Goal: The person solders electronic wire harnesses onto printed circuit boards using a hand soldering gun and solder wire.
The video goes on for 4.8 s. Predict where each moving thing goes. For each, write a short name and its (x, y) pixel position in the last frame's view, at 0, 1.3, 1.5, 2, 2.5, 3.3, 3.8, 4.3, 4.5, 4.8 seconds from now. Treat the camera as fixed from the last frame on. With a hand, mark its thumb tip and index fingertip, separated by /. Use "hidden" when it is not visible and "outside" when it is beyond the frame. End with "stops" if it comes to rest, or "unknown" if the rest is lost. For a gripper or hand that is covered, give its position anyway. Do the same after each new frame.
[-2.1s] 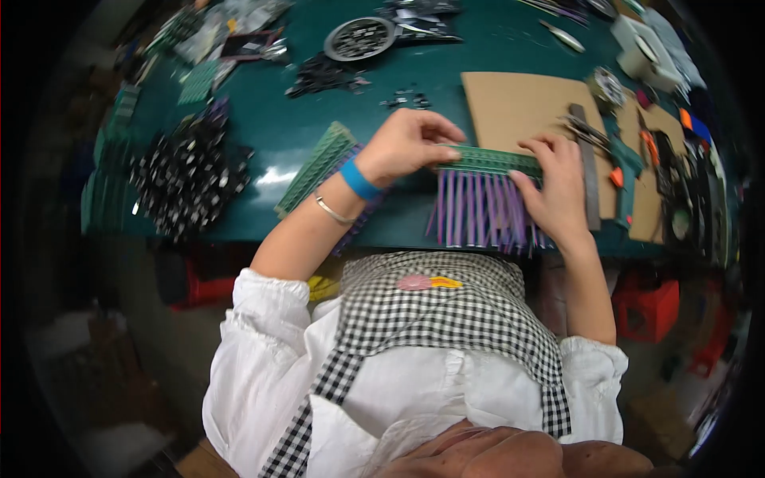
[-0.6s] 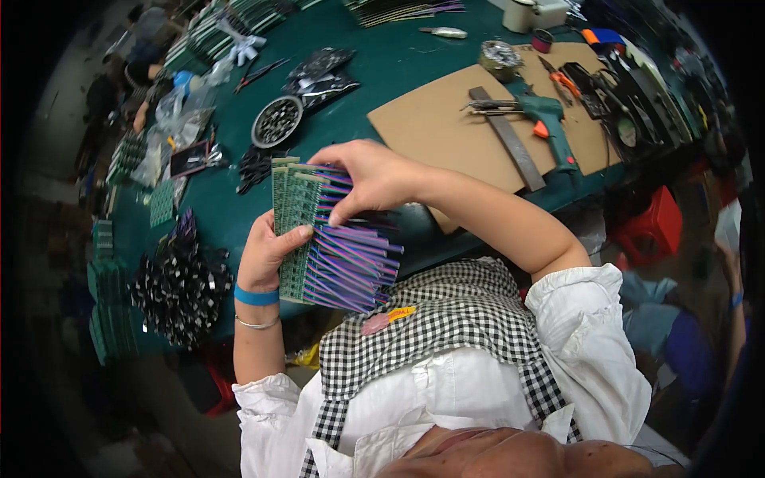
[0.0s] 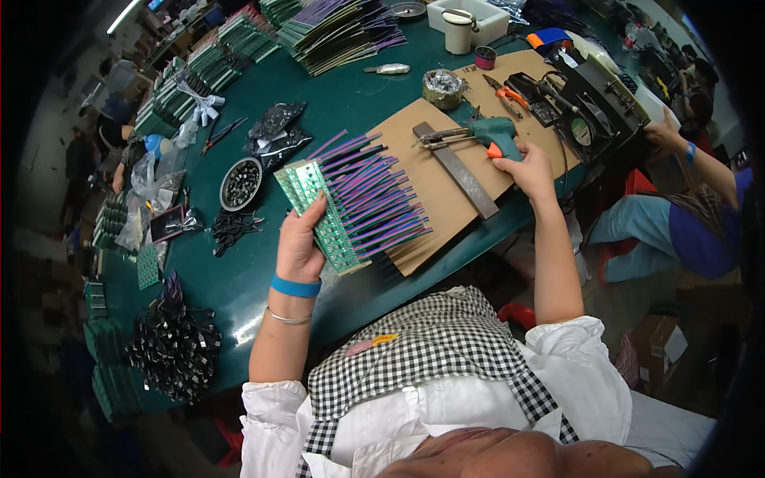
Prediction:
green circuit board strip with purple wires: hidden hidden hidden (455, 182) (444, 169) (391, 233) (385, 248) (380, 245) stops
stack of green circuit boards with purple wires: (350, 203) (438, 162) stops
teal soldering gun: (494, 131) (588, 173) (597, 182) (605, 194) (595, 189) (501, 207) (411, 214) (408, 205) (410, 203) (404, 213)
flat dark metal bar: (457, 170) (526, 176) (526, 180) (528, 183) (516, 175) (426, 209) (385, 205) stops
left hand: (320, 196)/(327, 186) (404, 173)/(356, 126) (448, 184)/(406, 118) (441, 181)/(422, 117) (424, 149)/(417, 115) (366, 206)/(354, 196) (360, 218)/(350, 202) (384, 256)/(358, 219) (411, 296)/(387, 240) (416, 290)/(386, 236)
right hand: (499, 161)/(515, 146) (536, 201)/(560, 185) (535, 215)/(565, 186) (539, 221)/(579, 182) (533, 223)/(564, 199) (452, 256)/(474, 202) (420, 251)/(418, 201) (412, 244)/(415, 192) (412, 247)/(415, 194) (413, 252)/(412, 202)

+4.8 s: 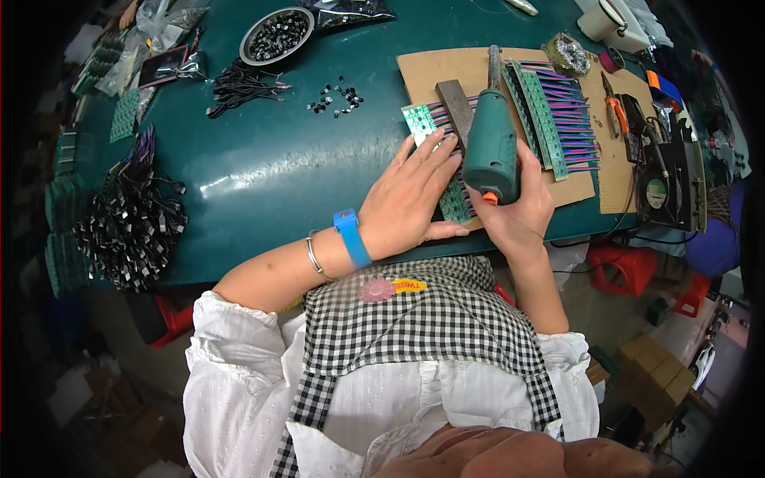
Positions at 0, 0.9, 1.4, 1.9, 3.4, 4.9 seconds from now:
green circuit board strip with purple wires: (445, 161) (450, 160) (466, 182) stops
teal soldering gun: (491, 143) (690, 179) (598, 146) (613, 149) (539, 137) (578, 204)
small black connector: hidden hidden (351, 99) (383, 93) (489, 186) (429, 134)
left hand: (464, 230)/(457, 157) (451, 238)/(460, 154) (361, 105)/(358, 98) (381, 101)/(383, 91) (468, 198)/(470, 186) (422, 140)/(422, 146)
right hand: (478, 187)/(513, 138) (639, 194)/(650, 148) (569, 197)/(563, 149) (573, 203)/(574, 152) (487, 189)/(496, 161) (545, 255)/(548, 204)

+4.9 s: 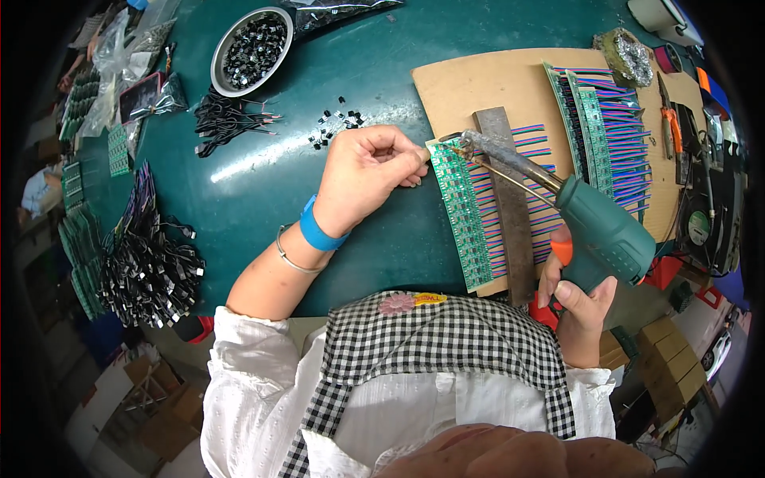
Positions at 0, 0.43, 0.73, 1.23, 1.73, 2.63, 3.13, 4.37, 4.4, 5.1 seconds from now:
teal soldering gun: (600, 227) (596, 228) (592, 223) (591, 220) (593, 228) (625, 227) (627, 220) (594, 204) (597, 203) (591, 227)
small black connector: (428, 155) (428, 153) (426, 151) (424, 151) (420, 151) (409, 152) stops
small black connector: hidden hidden hidden hidden hidden hidden (339, 100) (438, 184) (429, 169) (425, 162)
left hand: (423, 153)/(424, 159) (423, 151)/(423, 159) (424, 152)/(423, 158) (424, 150)/(424, 157) (424, 148)/(424, 157) (408, 149)/(407, 152) (347, 101)/(344, 92) (439, 191)/(442, 192) (431, 172)/(432, 175) unknown
right hand: (558, 285)/(567, 221) (559, 281)/(564, 225) (551, 278)/(559, 222) (550, 278)/(559, 237) (544, 285)/(554, 237) (582, 282)/(584, 216) (578, 278)/(583, 211) (519, 251)/(540, 201) (523, 252)/(546, 196) (545, 282)/(561, 225)

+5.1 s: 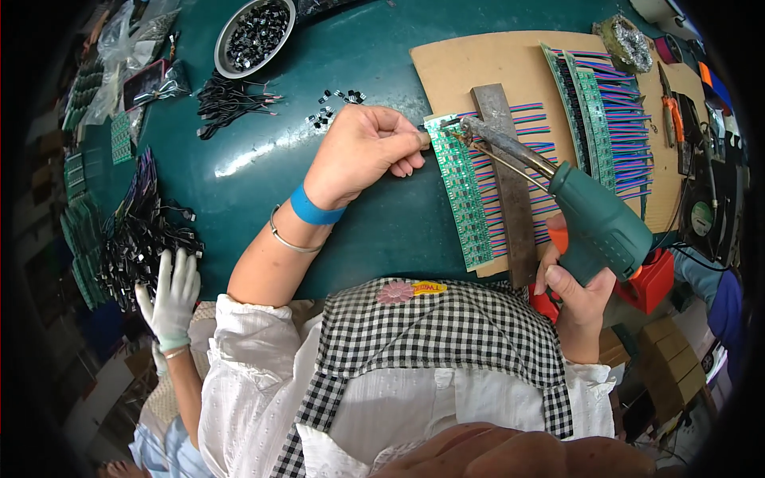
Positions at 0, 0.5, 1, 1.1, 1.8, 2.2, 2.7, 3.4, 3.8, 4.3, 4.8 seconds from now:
teal soldering gun: (596, 213) (589, 207) (588, 210) (587, 211) (617, 211) (626, 205) (622, 200) (562, 209) (575, 203) (606, 213) (599, 226)
small black connector: hidden hidden hidden hidden hidden hidden (350, 85) (499, 269) (497, 262) (425, 142) (427, 144)
right hand: (549, 269)/(566, 211) (542, 265)/(556, 215) (542, 265)/(555, 227) (541, 265)/(552, 221) (570, 268)/(579, 205) (582, 258)/(590, 198) (577, 253)/(583, 190) (501, 263)/(509, 250) (501, 262)/(515, 198) (542, 262)/(567, 200) (548, 279)/(563, 221)

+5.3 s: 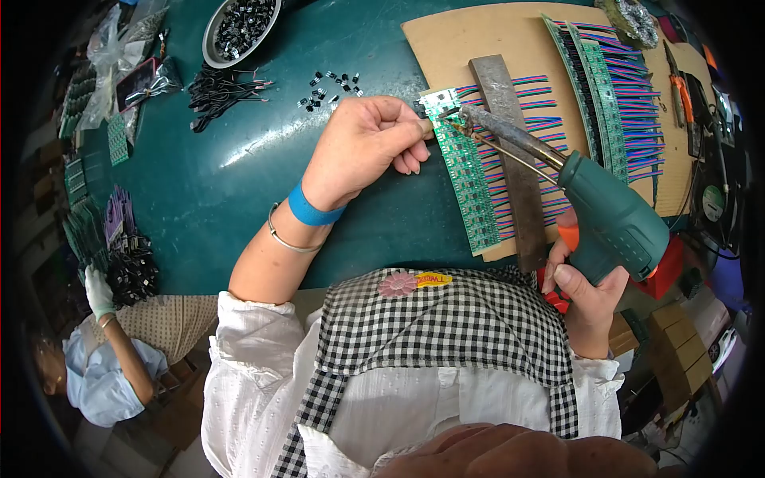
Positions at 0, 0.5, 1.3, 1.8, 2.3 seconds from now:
teal soldering gun: (611, 213) (604, 206) (605, 211) (632, 211) (614, 202)
right hand: (557, 270)/(572, 209) (555, 260)/(566, 222) (551, 264)/(567, 238) (586, 266)/(591, 203) (566, 252)/(574, 207)

